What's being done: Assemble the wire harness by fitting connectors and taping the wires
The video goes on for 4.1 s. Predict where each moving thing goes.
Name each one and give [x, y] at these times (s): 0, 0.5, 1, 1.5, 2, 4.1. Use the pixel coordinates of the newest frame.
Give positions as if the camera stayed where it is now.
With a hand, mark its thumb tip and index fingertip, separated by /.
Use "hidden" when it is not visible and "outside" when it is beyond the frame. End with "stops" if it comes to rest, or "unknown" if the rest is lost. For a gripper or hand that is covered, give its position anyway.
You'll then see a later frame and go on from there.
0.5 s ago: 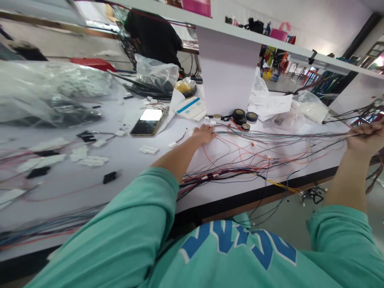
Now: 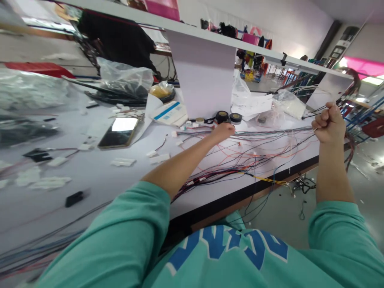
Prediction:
thin white wire: [291, 132] [284, 94] [256, 92] [205, 138] [228, 138] [232, 133]
left hand: [233, 132]/[234, 132] [267, 118]/[254, 110] [221, 71]/[215, 69] [126, 168]/[137, 165] [209, 162]/[206, 165] unknown
right hand: [330, 104]/[328, 106] [321, 121]/[313, 123] [294, 124]/[290, 125] [257, 129]/[254, 130] [255, 133]/[253, 136] [255, 137]/[258, 138]

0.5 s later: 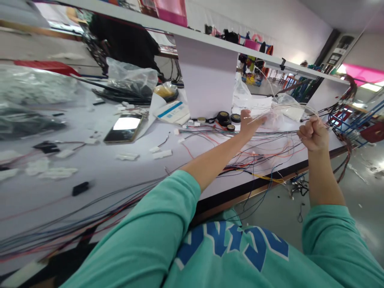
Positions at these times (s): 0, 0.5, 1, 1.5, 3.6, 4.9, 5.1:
thin white wire: [282, 96] [256, 93] [206, 134] [228, 136] [232, 132] [227, 132] [232, 132]
left hand: [265, 118]/[253, 110] [224, 73]/[218, 71] [134, 157]/[143, 157] [210, 158]/[207, 161] unknown
right hand: [315, 121]/[308, 123] [290, 124]/[287, 125] [256, 129]/[254, 129] [254, 132]/[252, 136] [254, 137]/[257, 138] [273, 127]/[274, 126] [272, 127]/[271, 126]

